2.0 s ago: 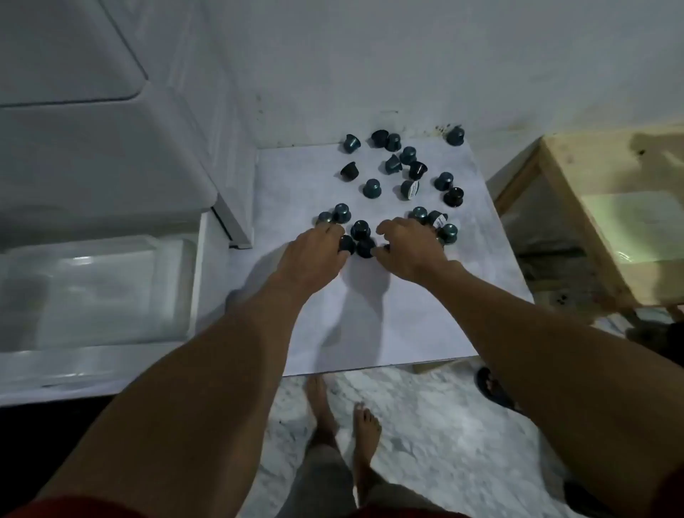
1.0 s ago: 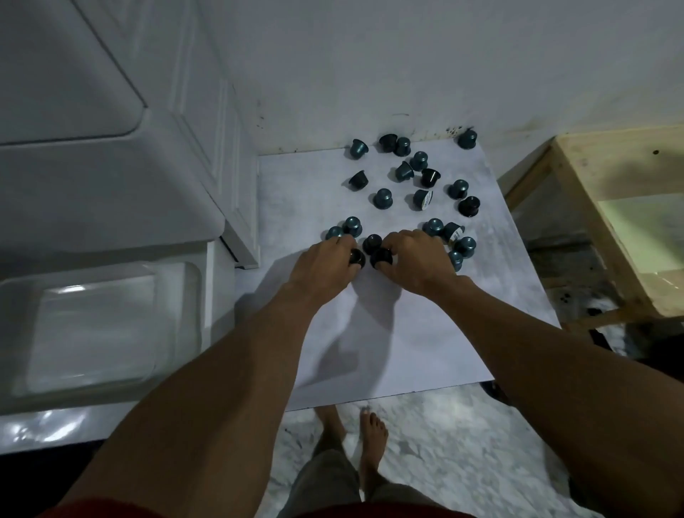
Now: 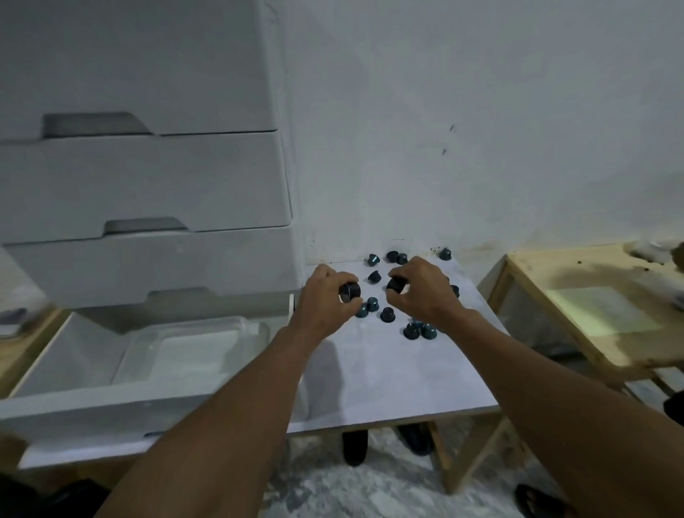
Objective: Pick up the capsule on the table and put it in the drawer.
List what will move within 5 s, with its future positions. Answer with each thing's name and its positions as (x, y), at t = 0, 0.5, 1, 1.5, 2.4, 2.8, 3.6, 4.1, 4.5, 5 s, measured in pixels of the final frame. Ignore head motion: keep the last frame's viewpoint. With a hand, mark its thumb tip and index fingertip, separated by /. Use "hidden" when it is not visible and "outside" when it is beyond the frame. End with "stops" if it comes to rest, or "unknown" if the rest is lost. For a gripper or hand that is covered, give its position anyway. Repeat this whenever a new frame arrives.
dark capsule with blue lid: (349, 290) (325, 302) (234, 328) (107, 346) (133, 367) (146, 377) (137, 380) (137, 386) (130, 393) (127, 395)
dark capsule with blue lid: (397, 284) (384, 294) (293, 304) (177, 327) (166, 357) (174, 368) (169, 374) (162, 384) (152, 393) (152, 393)
left hand: (358, 299)/(357, 279) (341, 310)/(332, 289) (244, 342)/(249, 331) (124, 360)/(121, 332) (131, 374)/(141, 356) (139, 391)/(155, 370) (132, 392)/(150, 370) (128, 393)/(148, 377) (122, 398)/(138, 385) (125, 391)/(147, 374)
right hand: (392, 291)/(403, 295) (369, 304)/(371, 283) (284, 323)/(283, 299) (164, 347)/(170, 321) (158, 370)/(161, 349) (165, 379)/(171, 361) (170, 378)/(167, 367) (165, 384)/(163, 376) (159, 388)/(154, 383) (159, 388)/(156, 379)

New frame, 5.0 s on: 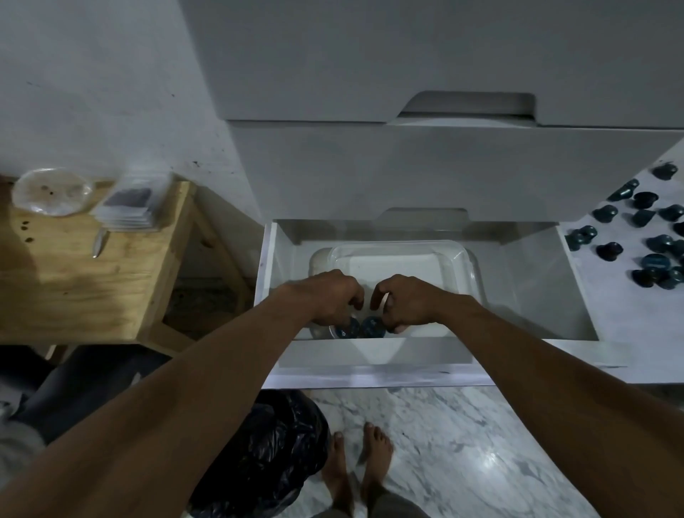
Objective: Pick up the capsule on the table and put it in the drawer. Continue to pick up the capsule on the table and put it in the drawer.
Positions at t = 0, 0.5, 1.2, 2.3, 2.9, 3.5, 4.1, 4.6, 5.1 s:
dark capsule with white lid: (574, 241) (574, 241) hidden hidden (579, 236) (587, 207) outside outside (629, 316)
dark capsule with blue lid: (587, 234) (587, 234) (587, 234) (587, 234) (586, 232) (613, 204) outside outside (674, 291)
left hand: (349, 325)/(359, 304) (388, 254)/(382, 238) (587, 261)/(582, 244) (619, 230)/(612, 225) (585, 230)/(576, 228) (597, 211)/(589, 191) outside outside (666, 332)/(635, 289)
right hand: (389, 326)/(375, 312) (434, 269)/(440, 254) (626, 270)/(627, 254) (649, 238)/(641, 220) (598, 231)/(589, 229) (625, 208)/(609, 193) outside outside (680, 311)/(663, 276)

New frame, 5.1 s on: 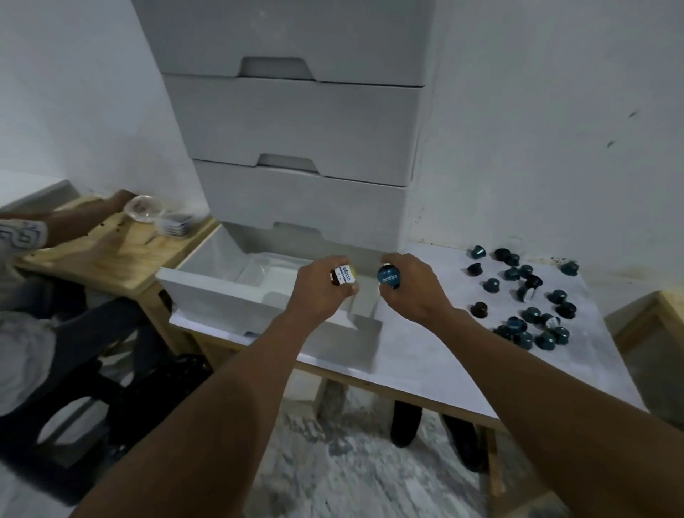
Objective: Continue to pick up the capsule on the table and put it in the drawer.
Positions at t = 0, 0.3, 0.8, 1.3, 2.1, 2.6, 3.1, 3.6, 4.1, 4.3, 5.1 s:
dark capsule with white lid: (343, 276) (278, 260) (269, 258) (276, 279) (269, 291) (266, 296) stops
dark capsule with blue lid: (388, 276) (325, 265) (310, 268) (300, 281) (290, 296) (283, 302) stops
left hand: (358, 287)/(349, 261) (293, 274)/(291, 249) (279, 274)/(280, 257) (276, 295)/(284, 282) (267, 305)/(279, 296) (269, 306)/(275, 300) (272, 298)/(281, 292) (340, 260)/(347, 251) (463, 299)/(467, 283) (490, 317)/(490, 300) (502, 330)/(505, 323)
right hand: (384, 285)/(381, 264) (319, 278)/(317, 264) (307, 277)/(309, 262) (299, 291)/(300, 278) (293, 306)/(290, 295) (287, 308)/(285, 301) (288, 304)/(287, 297) (362, 258)/(371, 254) (522, 333)/(531, 325) (550, 346)/(558, 333) (522, 336)/(523, 333)

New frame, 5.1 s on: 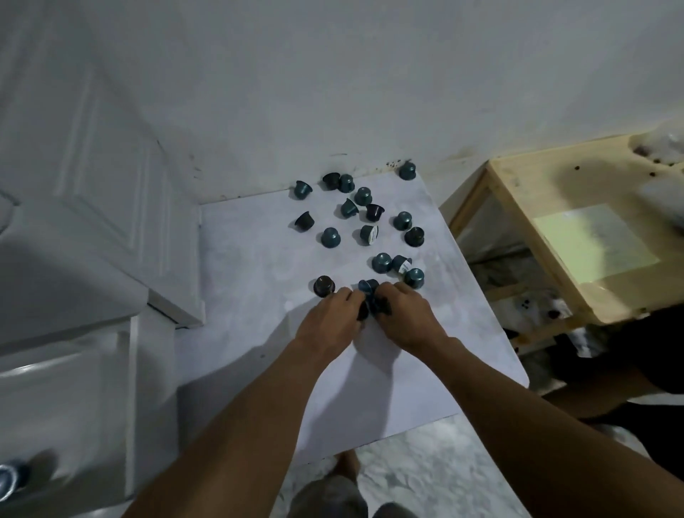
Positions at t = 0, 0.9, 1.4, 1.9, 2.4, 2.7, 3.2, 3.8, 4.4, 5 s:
dark capsule with blue lid: (362, 310) (365, 335) outside outside outside outside outside (30, 440) (32, 458) (30, 473)
dark capsule with blue lid: (379, 305) (434, 334) (415, 483) outside outside outside (53, 406) (65, 421) (63, 445) (58, 465)
left hand: (356, 315)/(357, 298) (376, 350)/(359, 335) outside/(316, 511) outside outside outside outside (13, 474)/(35, 429) (19, 468)/(28, 447) (16, 480)/(28, 458)
right hand: (380, 309)/(380, 301) (429, 350)/(431, 329) outside/(406, 465) outside outside outside (42, 431)/(43, 390) (55, 444)/(56, 411) (50, 447)/(56, 431) (51, 462)/(51, 444)

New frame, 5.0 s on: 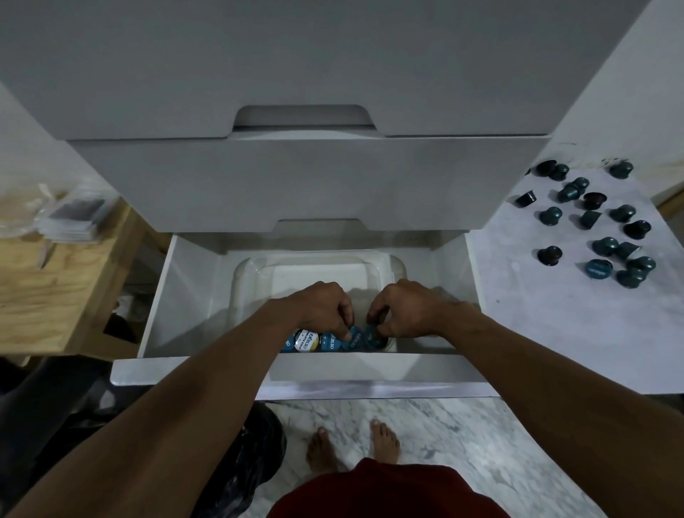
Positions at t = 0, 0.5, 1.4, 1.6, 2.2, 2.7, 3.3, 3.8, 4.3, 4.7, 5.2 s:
dark capsule with blue lid: (549, 255) (549, 255) (549, 255) (551, 254) (555, 251) (558, 249) (607, 242) (636, 253) (512, 292) (359, 322) (260, 287)
dark capsule with blue lid: (598, 268) (598, 268) (598, 268) (598, 268) (598, 268) (589, 256) (636, 254) outside (585, 288) (424, 306) (316, 285)
left hand: (350, 338)/(351, 326) (334, 282)/(325, 265) (641, 297)/(634, 268) (667, 278)/(659, 257) (593, 249)/(584, 239) (557, 247)/(553, 243) (616, 253)/(613, 234) (645, 265)/(632, 232) (524, 314)/(505, 281) (368, 339)/(363, 301) (271, 301)/(262, 273)
right hand: (378, 331)/(368, 321) (390, 279)/(392, 261) (682, 310)/outside outside (621, 265)/(619, 253) (593, 253)/(589, 253) (634, 262)/(626, 240) outside (579, 304)/(573, 255) (414, 319)/(410, 276) (321, 298)/(304, 271)

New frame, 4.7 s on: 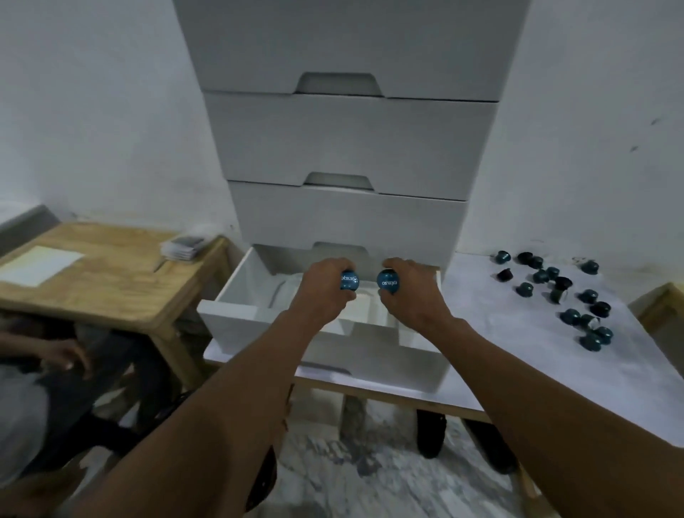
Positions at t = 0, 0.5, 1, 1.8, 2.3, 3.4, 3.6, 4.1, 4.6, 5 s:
dark capsule with blue lid: (348, 280) (297, 271) (285, 283) (290, 297) (289, 303) (286, 308) (284, 310) (284, 310) (284, 310) hidden
dark capsule with blue lid: (388, 280) (330, 281) (312, 285) (309, 302) (308, 305) (301, 312) (300, 314) (300, 314) (300, 314) hidden
left hand: (353, 295)/(353, 273) (301, 281)/(299, 266) (285, 293)/(290, 283) (290, 303)/(301, 290) (286, 306)/(301, 293) (282, 308)/(297, 299) (290, 293)/(302, 286) (381, 266)/(384, 258) (556, 301)/(553, 294) (620, 318)/(612, 313)
right hand: (383, 290)/(384, 267) (331, 291)/(325, 274) (307, 293)/(308, 280) (308, 310)/(307, 296) (309, 308)/(308, 297) (304, 312)/(304, 303) (314, 299)/(319, 294) (407, 275)/(419, 267) (623, 342)/(633, 330) (665, 353)/(671, 334)

